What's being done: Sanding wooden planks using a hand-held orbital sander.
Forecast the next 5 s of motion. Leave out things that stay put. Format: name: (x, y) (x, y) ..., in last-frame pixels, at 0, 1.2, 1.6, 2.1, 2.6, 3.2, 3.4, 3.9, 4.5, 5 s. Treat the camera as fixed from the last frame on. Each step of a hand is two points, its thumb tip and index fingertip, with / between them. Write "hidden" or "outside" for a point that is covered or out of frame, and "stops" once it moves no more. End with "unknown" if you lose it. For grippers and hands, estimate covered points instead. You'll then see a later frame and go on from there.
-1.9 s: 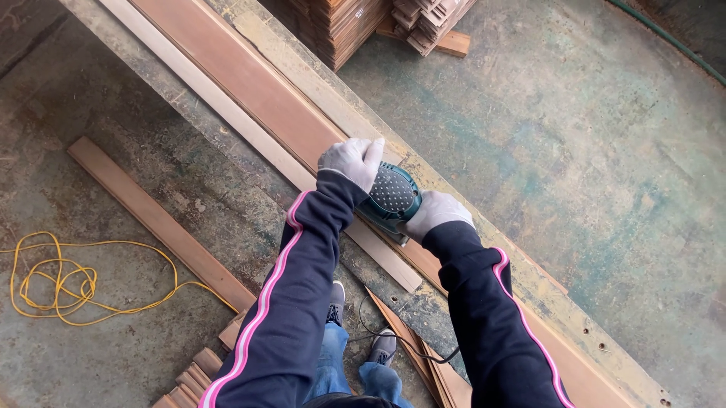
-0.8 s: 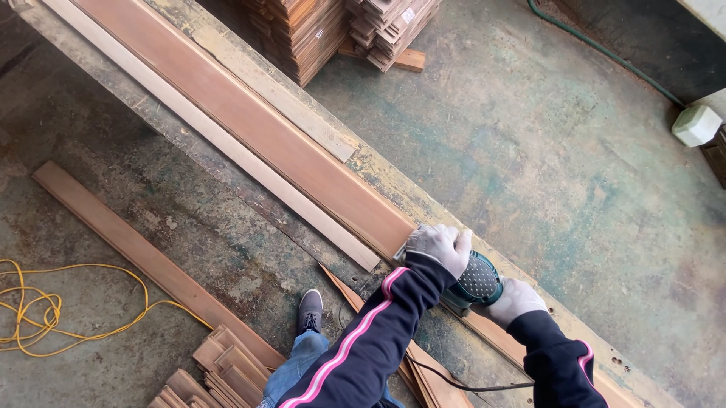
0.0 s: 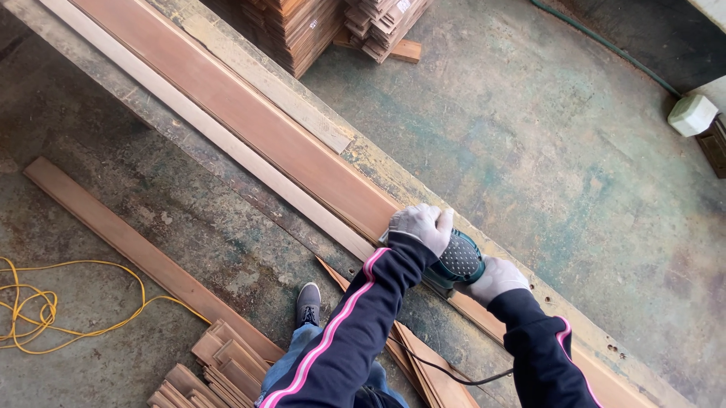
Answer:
teal orbital sander: (456, 260) (393, 202) (377, 186) (354, 167) (363, 179) (455, 265) (486, 292) (513, 314) (481, 285) (459, 269)
left hand: (449, 208)/(437, 223) (384, 150)/(378, 166) (367, 135)/(362, 151) (342, 116)/(340, 134) (353, 128)/(350, 145) (449, 214)/(437, 227) (483, 241)/(468, 252) (513, 264)/(496, 273) (478, 237)/(467, 248) (453, 221)/(442, 232)
right hand: (455, 285)/(472, 276) (396, 230)/(417, 221) (380, 214)/(402, 207) (360, 197)/(378, 186) (369, 210)/(388, 199) (454, 290)/(472, 280) (482, 314)/(496, 303) (508, 338)/(521, 327) (484, 312)/(496, 296) (464, 298)/(476, 282)

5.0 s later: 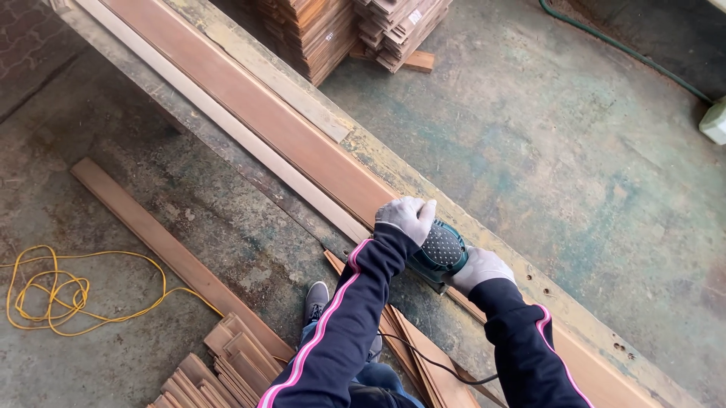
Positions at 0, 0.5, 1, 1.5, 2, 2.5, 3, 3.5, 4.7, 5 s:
teal orbital sander: (439, 249) (412, 227) (396, 199) (363, 155) (362, 155) (432, 211) (505, 275) (511, 281) (397, 201) (375, 173)
left hand: (432, 201)/(423, 214) (407, 177)/(400, 191) (389, 148)/(384, 164) (355, 105)/(353, 123) (354, 105)/(353, 123) (429, 155)/(421, 172) (507, 220)/(491, 231) (509, 229)/(494, 239) (383, 149)/(379, 165) (358, 118)/(354, 137)
right hand: (444, 278)/(459, 265) (417, 253)/(434, 243) (401, 227)/(418, 218) (367, 183)/(385, 173) (365, 183)/(382, 172) (429, 239)/(449, 241) (501, 305)/(516, 306) (508, 312)/(522, 306) (399, 231)/(419, 225) (375, 202)/(396, 200)

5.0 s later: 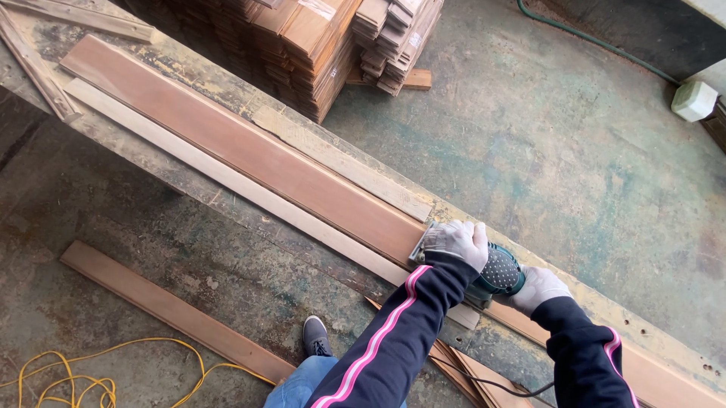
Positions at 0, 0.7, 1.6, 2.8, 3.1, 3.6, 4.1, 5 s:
teal orbital sander: (496, 272) (423, 234) (334, 173) (412, 220) (383, 203) (359, 185) (399, 207) (487, 267)
left hand: (480, 224)/(469, 237) (407, 187)/(402, 201) (329, 120)/(324, 139) (402, 169)/(396, 187) (374, 156)/(368, 173) (347, 138)/(343, 155) (387, 156)/(382, 173) (474, 216)/(464, 231)
right hand: (493, 297)/(507, 287) (429, 262)/(442, 249) (347, 193)/(360, 192) (412, 246)/(429, 240) (390, 227)/(407, 224) (370, 211)/(383, 203) (401, 234)/(420, 226) (489, 298)/(499, 290)

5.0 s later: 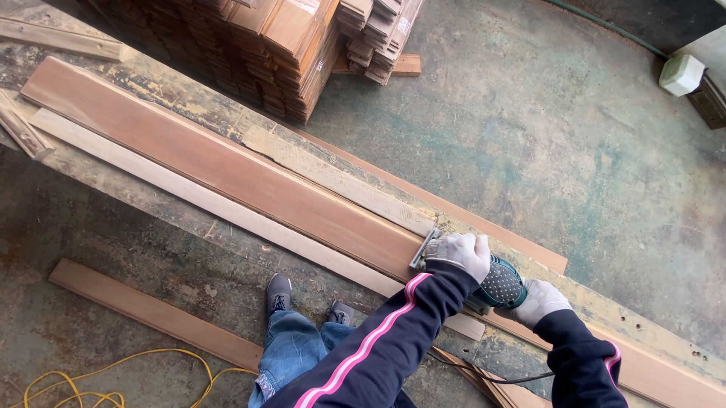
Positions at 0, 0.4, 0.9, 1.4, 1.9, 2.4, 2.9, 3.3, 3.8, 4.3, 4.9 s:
teal orbital sander: (496, 283) (474, 282) (418, 262) (358, 236) (287, 208) (281, 206) (303, 218) (345, 231) (404, 254) (412, 243) (355, 214)
left hand: (481, 235)/(470, 248) (458, 233)/(451, 246) (398, 213)/(393, 226) (334, 186)/(334, 200) (260, 157)/(268, 173) (251, 153)/(259, 170) (278, 166)/(283, 182) (321, 180)/(322, 193) (384, 202)/(382, 215) (399, 193)/(393, 206) (338, 162)/(338, 175)
right hand: (498, 312)/(507, 301) (477, 307)/(491, 294) (424, 285)/(441, 275) (365, 262)/(383, 247) (297, 235)/(316, 221) (291, 235)/(309, 220) (311, 247)/(325, 229) (351, 260)/(371, 244) (409, 277)/(428, 269) (418, 271)/(433, 258) (361, 242)/(381, 233)

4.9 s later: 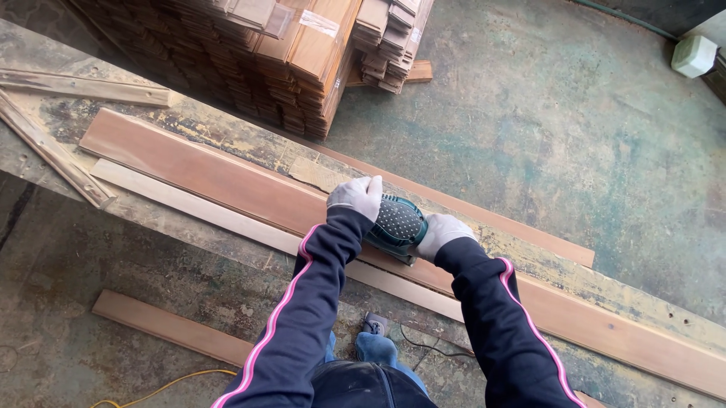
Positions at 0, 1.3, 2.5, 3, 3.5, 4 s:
teal orbital sander: (397, 224) (407, 226) (422, 253) (426, 257) (502, 292) (628, 343)
left hand: (378, 176)/(375, 188) (392, 176)/(388, 189) (409, 214)/(404, 215) (417, 213)/(409, 221) (490, 251)/(480, 254) (618, 302)/(597, 313)
right hand: (407, 251)/(424, 240) (414, 255)/(432, 240) (441, 276)/(447, 272) (458, 291)/(456, 285) (529, 317)/(526, 307) (635, 361)/(637, 351)

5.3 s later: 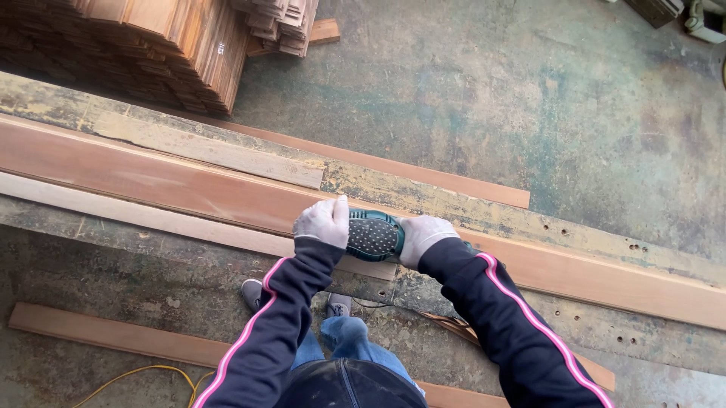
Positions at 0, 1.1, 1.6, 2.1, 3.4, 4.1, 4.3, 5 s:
teal orbital sander: (372, 236) (475, 233) (394, 213) (366, 215) (264, 207) (179, 185) (153, 182) (110, 168)
left hand: (343, 198)/(340, 213) (447, 191)/(440, 207) (360, 172)/(361, 189) (330, 174)/(333, 189) (214, 167)/(229, 178) (127, 140)/(149, 155) (104, 134)/(127, 151) (67, 113)/(86, 146)
right hand: (396, 252)/(402, 237) (485, 256)/(492, 240) (413, 232)/(423, 218) (386, 235)/(394, 219) (286, 230)/(296, 210) (195, 212)/(214, 192) (168, 209)/(190, 190) (127, 192)/(152, 178)

